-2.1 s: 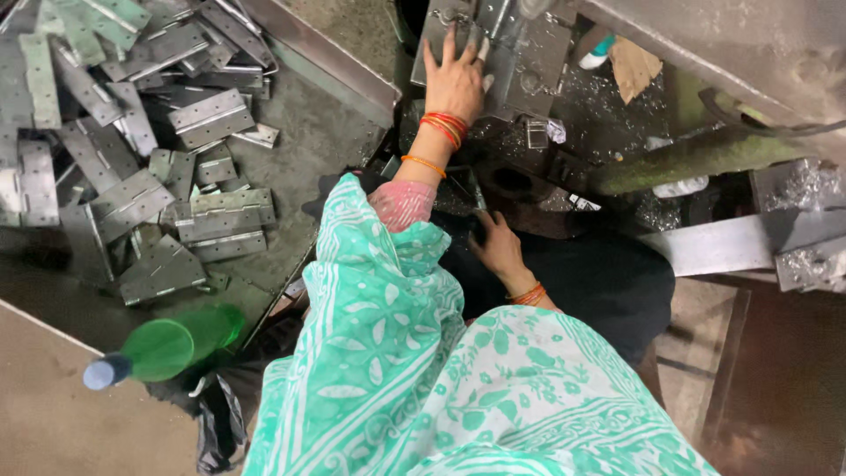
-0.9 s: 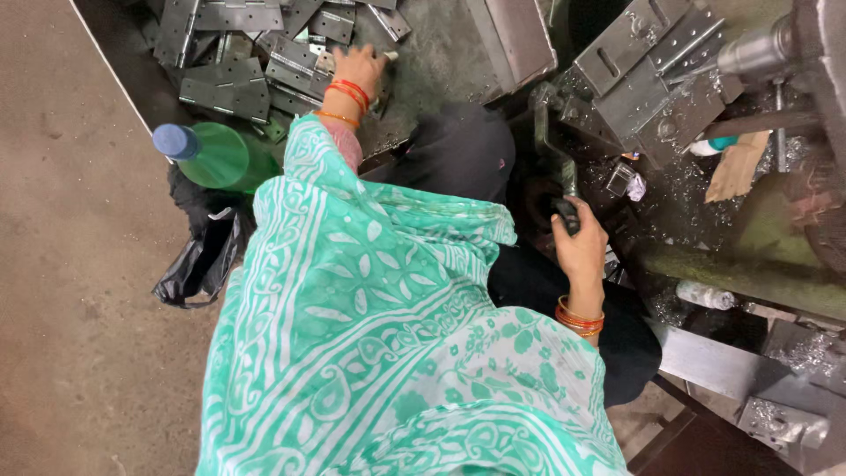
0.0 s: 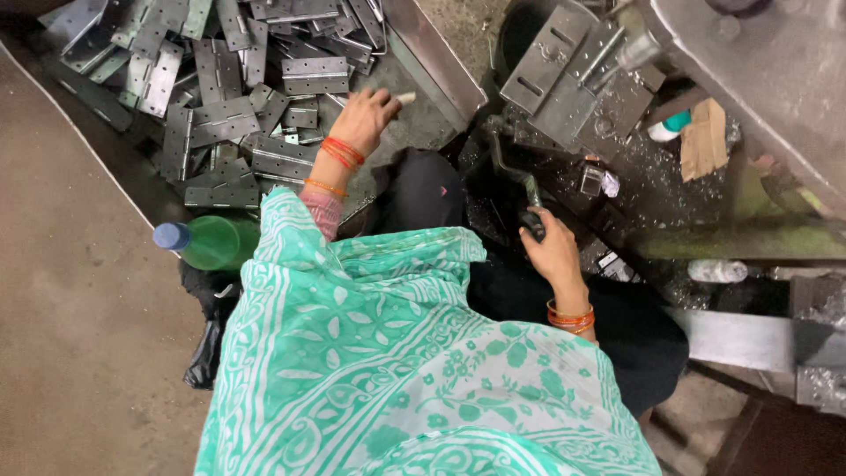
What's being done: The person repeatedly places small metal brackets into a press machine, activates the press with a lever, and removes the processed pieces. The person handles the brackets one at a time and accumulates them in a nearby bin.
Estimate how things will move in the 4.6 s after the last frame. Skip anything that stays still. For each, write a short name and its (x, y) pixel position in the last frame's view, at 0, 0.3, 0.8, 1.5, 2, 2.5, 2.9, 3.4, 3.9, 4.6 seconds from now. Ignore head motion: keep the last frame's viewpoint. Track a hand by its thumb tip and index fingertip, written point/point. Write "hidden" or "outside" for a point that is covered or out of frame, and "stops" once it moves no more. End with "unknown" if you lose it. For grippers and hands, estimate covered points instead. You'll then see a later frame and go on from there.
metal crank lever with black grip: (530, 189) (530, 193) (529, 204) (529, 195) (527, 195) (516, 213) (527, 196) (518, 213) (524, 214) (526, 199)
steel hinge bracket: hidden (529, 72) (561, 107) (534, 80) (560, 105) (568, 94) (570, 98) (576, 86) (585, 84) (589, 73)
left hand: (392, 116)/(403, 101) (529, 117)/(540, 101) (534, 167)/(547, 148) (512, 131)/(517, 120) (529, 154)/(540, 142) (537, 149)/(548, 136) (553, 138)/(551, 112) (555, 126)/(553, 108) (569, 112)/(570, 98) (571, 111)/(565, 92)
right hand: (522, 230)/(531, 207) (519, 236)/(530, 213) (515, 241)/(530, 217) (514, 239)/(526, 214) (512, 240)/(529, 214) (497, 258)/(512, 235) (515, 243)/(532, 220) (499, 260)/(515, 237) (505, 259)/(520, 233) (515, 248)/(531, 221)

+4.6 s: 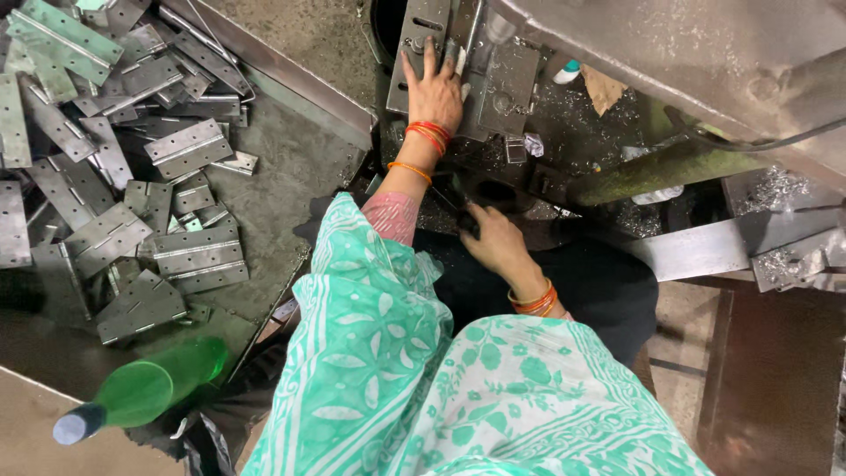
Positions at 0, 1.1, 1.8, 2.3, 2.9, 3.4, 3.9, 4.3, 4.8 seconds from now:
steel hinge bracket: (469, 40) (457, 88) (455, 116) (486, 116) (444, 98) (454, 79) (453, 81) (454, 71) (457, 64)
left hand: (467, 85)/(454, 65) (439, 147)/(434, 136) (431, 130)/(435, 107) (444, 104)/(444, 92) (439, 157)/(438, 107) (441, 138)/(441, 101) (441, 134)/(443, 98) (448, 119)/(442, 88) (451, 111)/(443, 95)
right hand: (464, 238)/(470, 205) (455, 235)/(460, 205) (456, 205)/(467, 177) (494, 141)/(509, 123) (454, 176)/(456, 140) (449, 251)/(455, 224) (446, 251)/(451, 227) (457, 230)/(462, 202) (452, 252)/(457, 224)

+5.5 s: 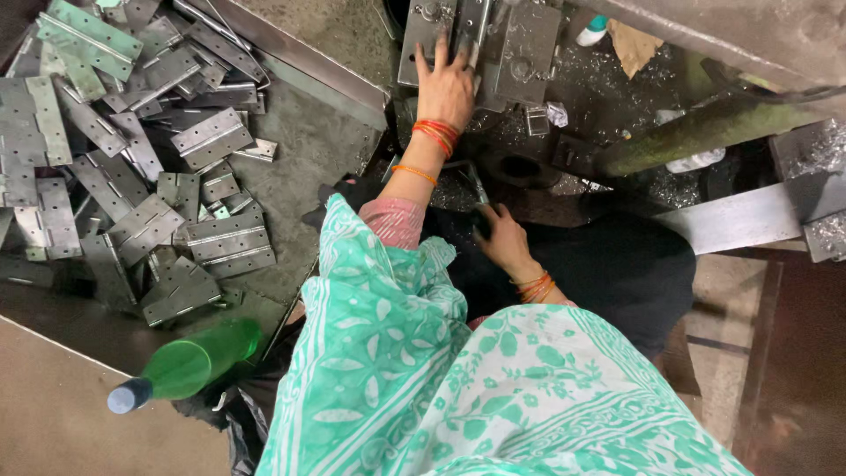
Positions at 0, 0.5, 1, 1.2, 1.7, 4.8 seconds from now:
metal crank lever with black grip: (475, 178) (478, 167) (482, 163) (478, 144) stops
steel hinge bracket: (478, 29) (483, 12) outside stops
left hand: (477, 77)/(471, 62) (484, 56)/(471, 38) (451, 49)/(438, 30) (325, 117)/(307, 100) (275, 235)/(219, 240) unknown
right hand: (476, 232)/(479, 206) (485, 220)/(492, 188) (489, 212)/(493, 179) (496, 183)/(498, 156) (495, 179)/(495, 153) (499, 187)/(499, 162)

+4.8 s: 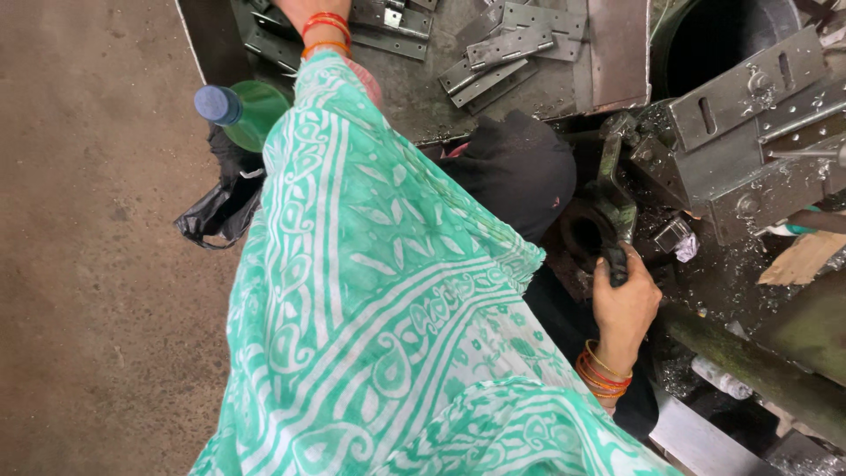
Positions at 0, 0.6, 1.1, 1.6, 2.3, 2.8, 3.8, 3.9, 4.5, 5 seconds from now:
metal crank lever with black grip: (623, 212) (623, 213) (624, 214) (624, 213) (626, 211) (621, 205) (624, 217) (625, 218) (617, 238) (615, 236)
steel hinge bracket: hidden hidden hidden hidden hidden hidden (565, 27) (599, 73) (691, 137) (687, 137)
steel hinge bracket: (275, 48) (275, 48) (289, 51) (376, 41) (434, 57) hidden hidden hidden hidden hidden
right hand: (603, 259)/(624, 242) (604, 257)/(624, 239) (603, 254)/(623, 237) (603, 252)/(626, 235) (599, 248)/(622, 230) (588, 240)/(612, 225) (550, 255)/(604, 235) (549, 259)/(604, 239) (552, 272)/(601, 250) (548, 274)/(593, 249)

